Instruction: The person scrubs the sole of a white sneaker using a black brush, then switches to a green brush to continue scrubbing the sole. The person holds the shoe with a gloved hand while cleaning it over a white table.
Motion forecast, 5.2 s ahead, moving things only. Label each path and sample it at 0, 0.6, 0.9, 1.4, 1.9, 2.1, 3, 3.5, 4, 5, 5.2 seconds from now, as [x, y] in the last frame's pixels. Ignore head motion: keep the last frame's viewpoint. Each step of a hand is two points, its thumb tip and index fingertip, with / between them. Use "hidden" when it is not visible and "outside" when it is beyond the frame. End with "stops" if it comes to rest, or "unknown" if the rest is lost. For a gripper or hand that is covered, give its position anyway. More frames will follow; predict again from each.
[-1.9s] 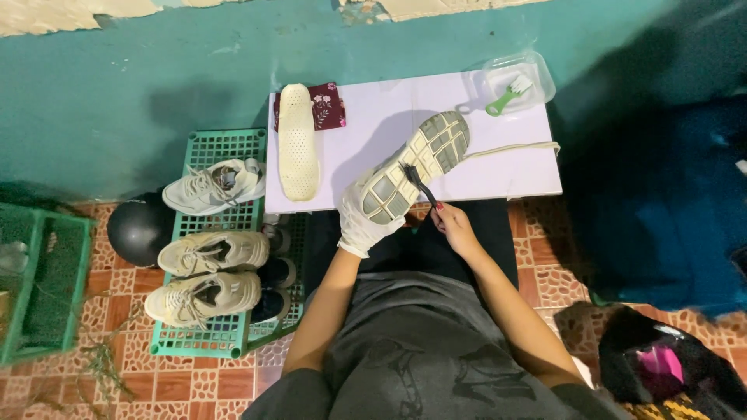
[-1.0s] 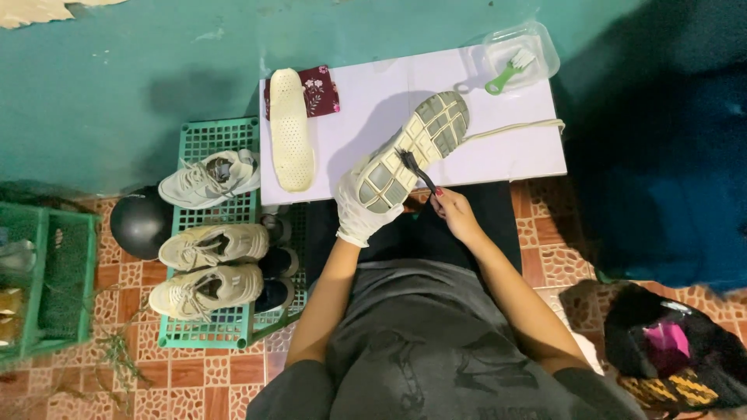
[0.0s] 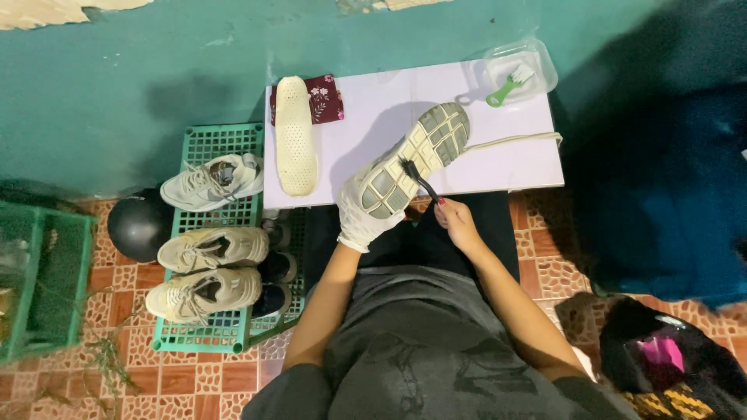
black brush: [424, 184] [423, 188] [425, 185] [428, 185] [429, 182] [432, 180] [434, 182] [439, 176] [434, 180] [444, 163] [437, 169]
right hand: [439, 196]/[443, 219] [438, 197]/[443, 221] [441, 197]/[444, 221] [443, 196]/[443, 219] [442, 196]/[443, 218] [444, 195]/[444, 218] [450, 190]/[446, 216] stops

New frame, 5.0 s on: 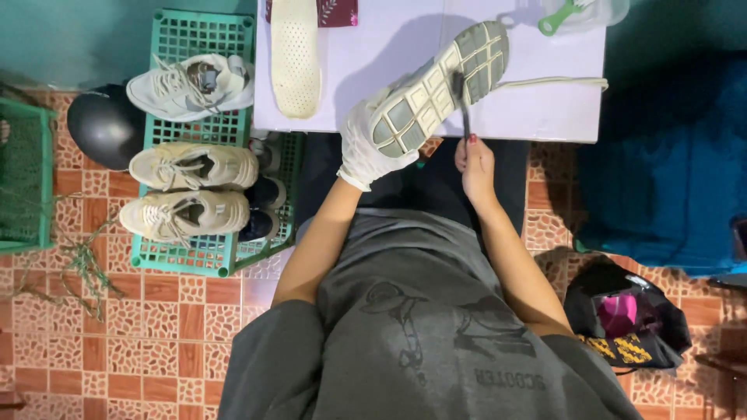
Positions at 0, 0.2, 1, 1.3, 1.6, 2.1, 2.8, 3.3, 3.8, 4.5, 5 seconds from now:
black brush: [465, 107] [456, 114] [443, 123] [441, 128] [458, 115] [452, 122] [479, 103] [586, 30] [586, 15] [580, 7] [574, 13]
left hand: [416, 148]/[394, 108] [417, 148]/[394, 109] [418, 148]/[395, 110] [418, 148]/[396, 110] [418, 147]/[396, 110] [418, 145]/[396, 110] [418, 144]/[397, 110] [418, 147]/[397, 114] [417, 150]/[397, 119] [423, 152]/[404, 123] [428, 152]/[406, 118]
right hand: [472, 134]/[461, 162] [469, 135]/[457, 162] [461, 139]/[453, 166] [456, 140]/[454, 168] [464, 136]/[458, 163] [468, 135]/[457, 159] [479, 127]/[462, 149] [559, 77]/[570, 56] [584, 42]/[586, 24] [552, 21]/[572, 15] [581, 2]/[574, 15]

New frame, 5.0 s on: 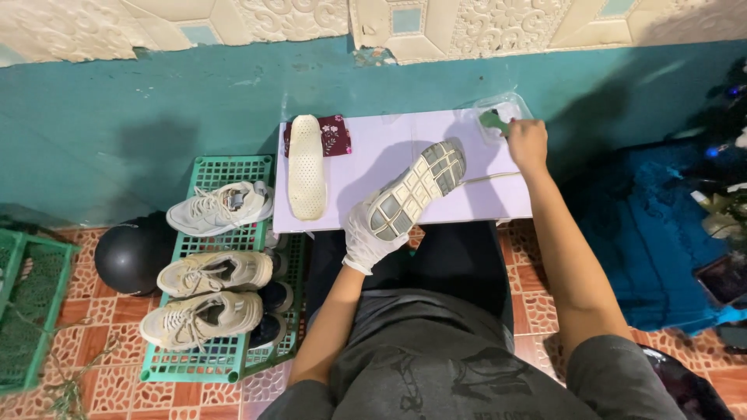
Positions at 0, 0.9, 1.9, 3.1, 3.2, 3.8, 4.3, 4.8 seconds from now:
green brush: [496, 123] [522, 132] [433, 195] [418, 212] [408, 224] [429, 198] [412, 218] [412, 220]
right hand: [511, 122]/[509, 130] [538, 150]/[531, 153] [452, 208]/[448, 213] [429, 222]/[430, 236] [423, 226]/[426, 240] [438, 214]/[434, 232] [429, 222]/[427, 238] [429, 222]/[427, 240]

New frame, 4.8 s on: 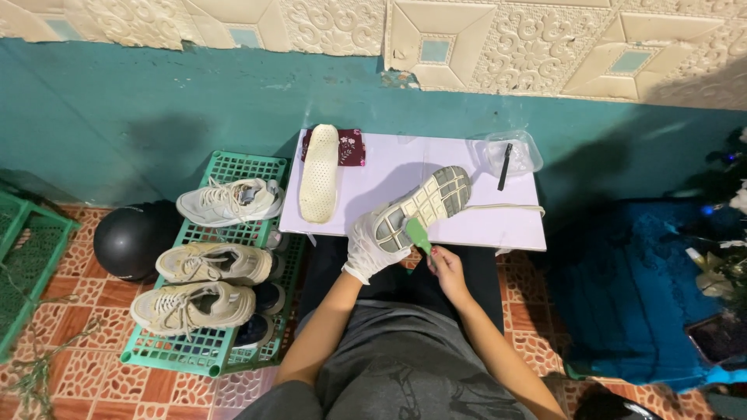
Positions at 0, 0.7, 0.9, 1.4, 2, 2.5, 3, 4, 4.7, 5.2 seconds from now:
green brush: [420, 238] [412, 243] [429, 231] [418, 241] [439, 224] [425, 235] [416, 244] [430, 231] [425, 227] [420, 232]
right hand: [432, 247]/[429, 264] [427, 249]/[426, 264] [427, 251]/[427, 257] [418, 256]/[419, 261] [429, 243]/[428, 255] [419, 254]/[417, 251] [414, 258]/[413, 253] [422, 253]/[420, 253] [431, 249]/[428, 240] [428, 250]/[427, 240]

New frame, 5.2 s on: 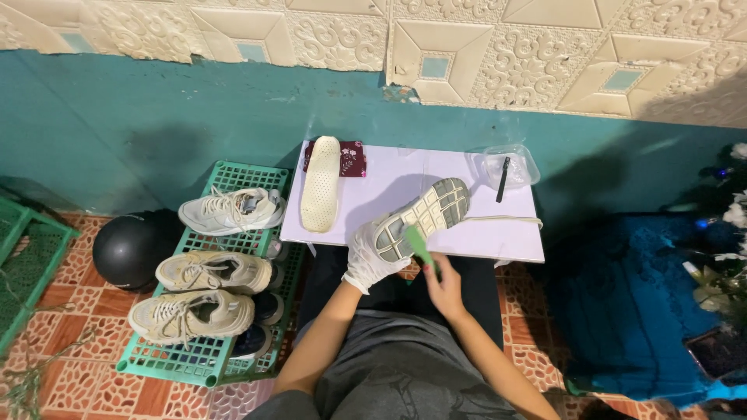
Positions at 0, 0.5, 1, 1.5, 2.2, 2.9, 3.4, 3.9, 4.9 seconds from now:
green brush: [419, 246] [430, 239] [420, 246] [418, 245] [428, 241] [437, 234] [424, 246] [430, 239] [425, 242]

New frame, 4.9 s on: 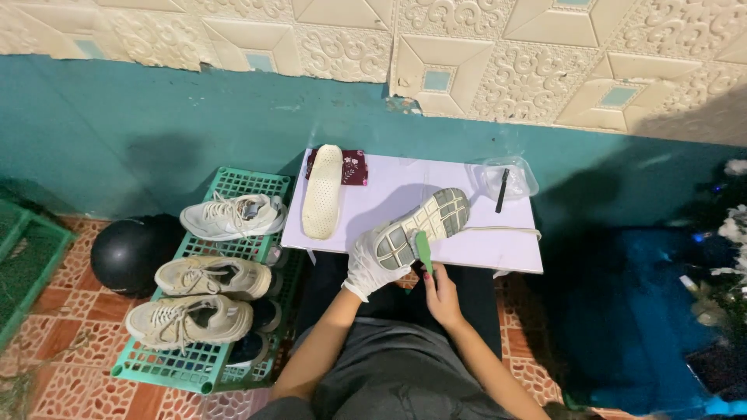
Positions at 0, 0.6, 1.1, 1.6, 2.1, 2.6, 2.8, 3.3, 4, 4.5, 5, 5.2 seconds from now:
green brush: [425, 252] [430, 247] [433, 246] [439, 243] [419, 254] [427, 247] [428, 248] [419, 257] [433, 253] [414, 264] [429, 253] [413, 264]

